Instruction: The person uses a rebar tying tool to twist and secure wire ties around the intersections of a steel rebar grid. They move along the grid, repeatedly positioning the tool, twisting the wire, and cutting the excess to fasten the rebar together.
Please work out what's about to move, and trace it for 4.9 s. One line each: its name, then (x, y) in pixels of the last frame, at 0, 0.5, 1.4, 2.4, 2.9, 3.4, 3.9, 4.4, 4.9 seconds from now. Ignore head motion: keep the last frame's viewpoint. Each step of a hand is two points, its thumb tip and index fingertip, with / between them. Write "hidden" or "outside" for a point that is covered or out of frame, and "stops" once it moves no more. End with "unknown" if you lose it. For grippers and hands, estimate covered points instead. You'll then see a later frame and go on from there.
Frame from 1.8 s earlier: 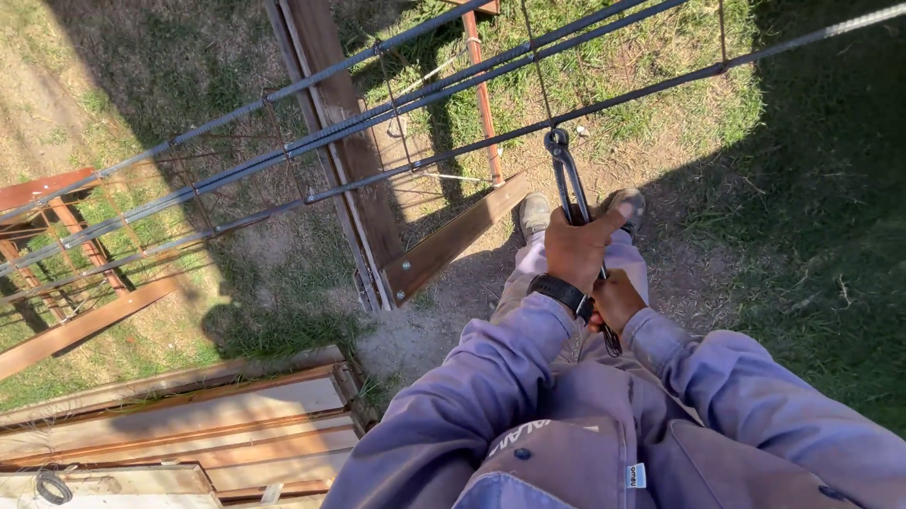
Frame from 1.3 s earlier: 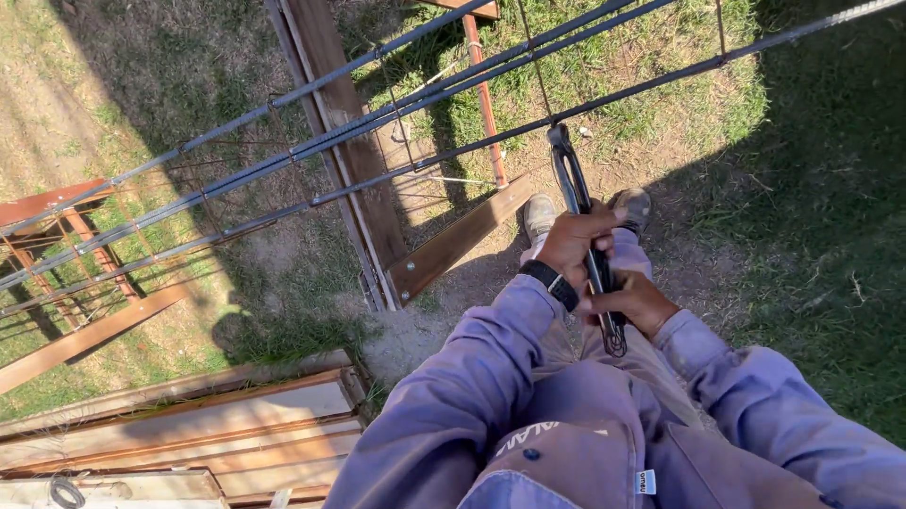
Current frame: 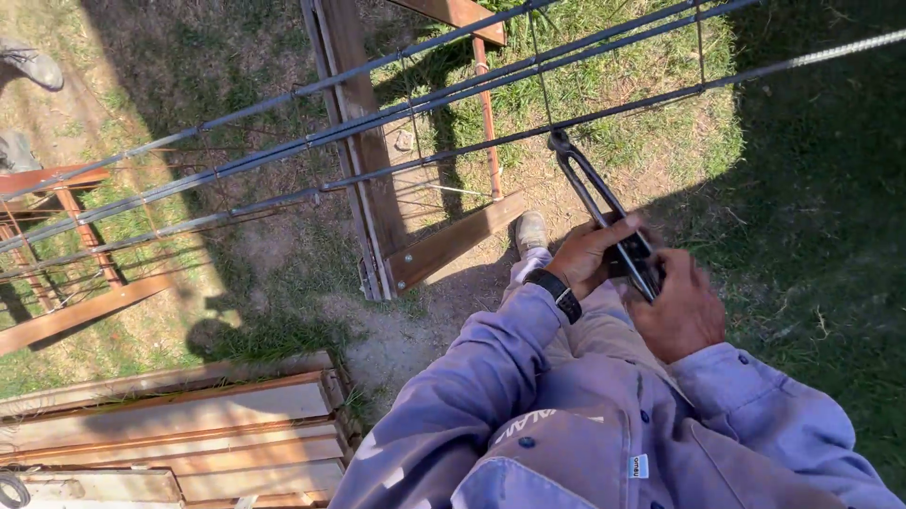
long steel tying pincers: (609, 215) (637, 237) (624, 242) (632, 208) (557, 175) (470, 131) (430, 125) (437, 136) (447, 181)
bundle of black tie wire: (628, 257) (536, 303) hidden hidden hidden (393, 243) stops
left hand: (636, 222)/(641, 226) (565, 218)/(559, 250) (462, 293)/(473, 312) (459, 280)/(467, 301) (428, 210)/(423, 193) (422, 175)/(425, 158) (427, 169)/(435, 160) (433, 166)/(431, 149) (434, 166)/(432, 151)
right hand: (625, 292)/(659, 259) (664, 294)/(649, 278) (633, 253)/(640, 266) (648, 243)/(658, 256) (528, 167)/(532, 178) (439, 120)/(441, 129) (396, 99)/(402, 112) (397, 116)/(410, 136) (425, 180)/(427, 190)

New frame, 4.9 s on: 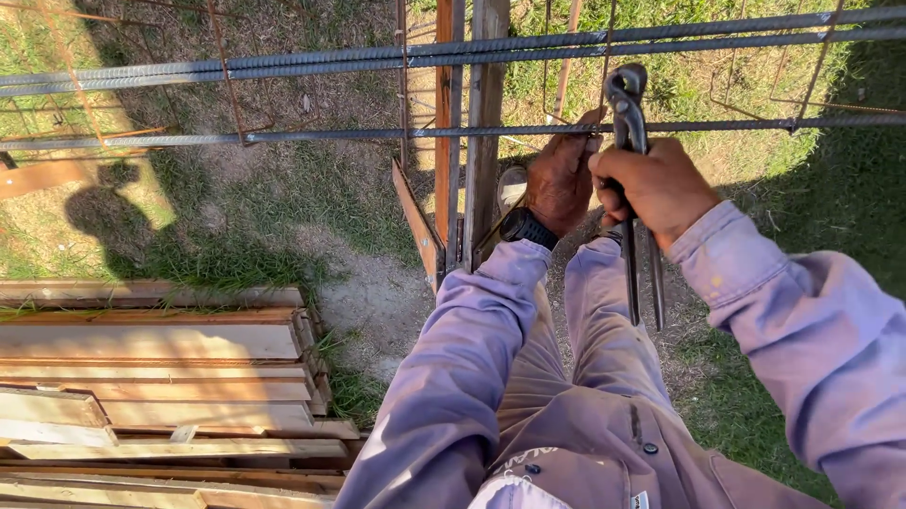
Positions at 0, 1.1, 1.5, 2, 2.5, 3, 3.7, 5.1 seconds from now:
long steel tying pincers: (634, 181) (670, 157) (646, 155) (645, 162) (647, 162) (642, 150) (604, 120) (725, 242)
bundle of black tie wire: (495, 232) hidden hidden hidden hidden (590, 241) (572, 251) (580, 259)
left hand: (588, 141)/(594, 119) (603, 140)/(581, 148) (601, 143)/(586, 144) (600, 149)/(593, 140) (604, 141)/(595, 136) (592, 165)/(579, 132) (602, 134)/(583, 155) (576, 159)/(571, 166)
right hand: (594, 169)/(595, 185) (609, 141)/(623, 143) (632, 95)/(633, 109) (642, 84)/(614, 108) (613, 131)/(614, 118) (589, 128)/(606, 126) (577, 130)/(585, 118) (693, 285)/(682, 300)

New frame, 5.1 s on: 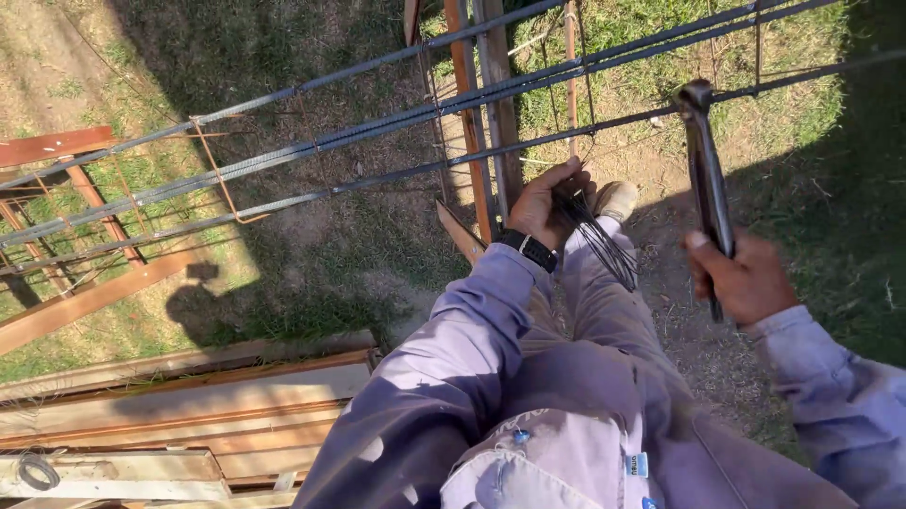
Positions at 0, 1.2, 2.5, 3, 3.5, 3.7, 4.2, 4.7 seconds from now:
long steel tying pincers: (711, 198) (619, 240) (608, 234) (598, 204) (601, 236) (596, 227) (597, 233) (620, 242)
bundle of black tie wire: (597, 238) (577, 246) (615, 257) (614, 192) (604, 268) (601, 262) (601, 273) (625, 277)
left hand: (576, 161)/(574, 166) (580, 160)/(580, 157) (638, 195)/(635, 197) (663, 191)/(625, 194) (613, 200)/(604, 227) (626, 209)/(611, 223) (624, 229)/(608, 239) (632, 202)/(628, 227)
right hand: (693, 237)/(690, 253) (614, 253)/(605, 247) (588, 309)/(600, 319) (622, 252)/(616, 243) (567, 314)/(580, 321) (571, 306)/(578, 313) (583, 314)/(588, 320) (598, 321)/(609, 320)

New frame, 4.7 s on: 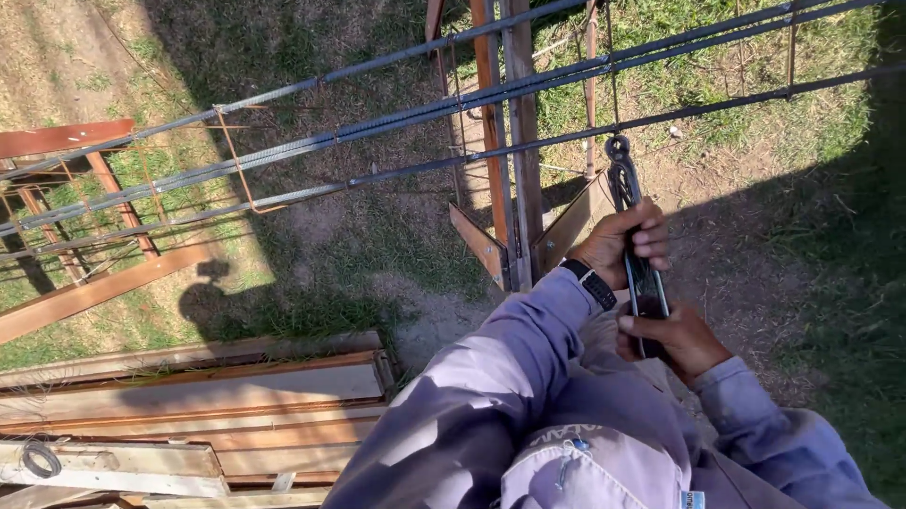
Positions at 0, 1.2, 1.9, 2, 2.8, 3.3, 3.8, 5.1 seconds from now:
long steel tying pincers: (637, 240) outside (881, 280) (870, 280) (758, 418) (672, 402) (708, 324) (628, 269)
bundle of black tie wire: (641, 276) (706, 292) (745, 322) (744, 322) (577, 403) outside hidden hidden
left hand: (651, 199)/(646, 225) (734, 236)/(722, 248) (803, 327)/(766, 340) (797, 324)/(763, 344) (633, 429)/(543, 339) outside outside/(460, 474) (473, 307)/(484, 299)
right hand: (611, 322)/(622, 322) (865, 287)/(873, 284) (817, 263)/(818, 258) (807, 259)/(813, 253) (699, 391)/(724, 369) (652, 349)/(657, 357) (711, 256)/(698, 262) (584, 237)/(586, 251)

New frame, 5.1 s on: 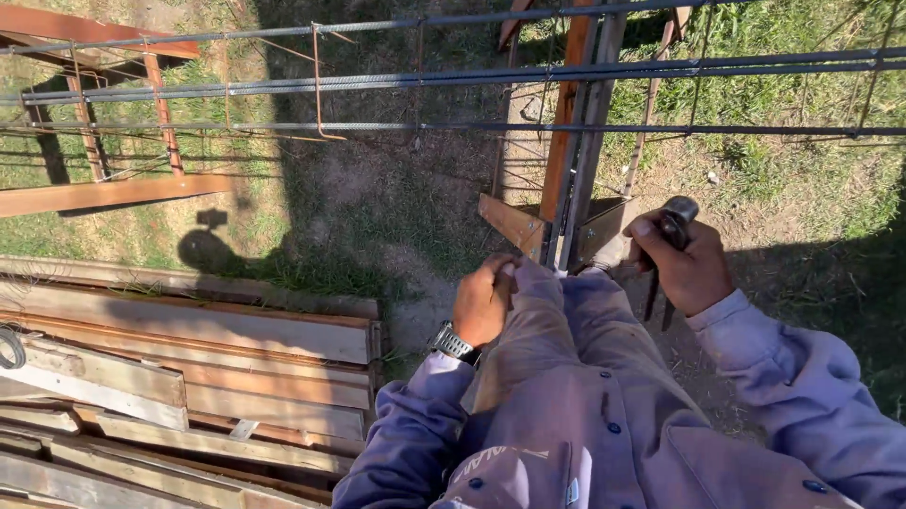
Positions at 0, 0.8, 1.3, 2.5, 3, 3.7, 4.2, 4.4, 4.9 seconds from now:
long steel tying pincers: (665, 257) (810, 211) (591, 158) (592, 147) (578, 132) (581, 128) (565, 135) (555, 128) (559, 138)
left hand: (507, 268)/(518, 264) (504, 153)/(515, 143) (538, 150)/(541, 149) (540, 151)/(546, 145) (542, 153)/(548, 140) (549, 152)/(553, 139) (544, 149)/(539, 145) (542, 149)/(536, 151) (526, 152)/(526, 156)
right hand: (631, 221)/(629, 235) (873, 131)/(837, 129) (554, 131)/(564, 122) (557, 120)/(567, 124) (550, 125)/(571, 108) (554, 88)/(546, 109) (551, 150)/(570, 137) (544, 149)/(558, 122) (549, 153)/(564, 147)

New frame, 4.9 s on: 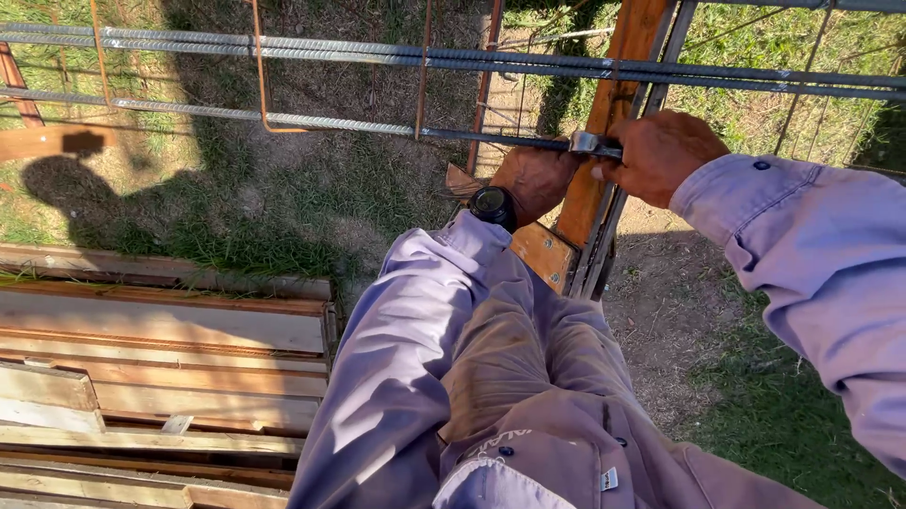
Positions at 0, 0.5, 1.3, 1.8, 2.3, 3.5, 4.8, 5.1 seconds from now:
long steel tying pincers: (616, 148) (720, 136) (658, 190) (626, 188) (626, 184) (606, 147) (647, 289) (616, 275)
bundle of black tie wire: (467, 187) (466, 186) (472, 192) (480, 179) (479, 184) (557, 289) (548, 313) (540, 315)
left hand: (570, 161)/(568, 165) (591, 178)/(576, 160) (589, 161)/(575, 159) (591, 152)/(579, 150) (587, 152)/(581, 146) (586, 171)/(581, 162) (584, 201)/(596, 218) (583, 202)/(595, 217)
right hand: (604, 169)/(618, 159) (611, 159)/(630, 153) (605, 175)/(615, 165) (617, 144)/(605, 110) (627, 108)/(610, 124) (582, 147)/(602, 132) (643, 302)/(629, 273) (609, 292)/(598, 260)

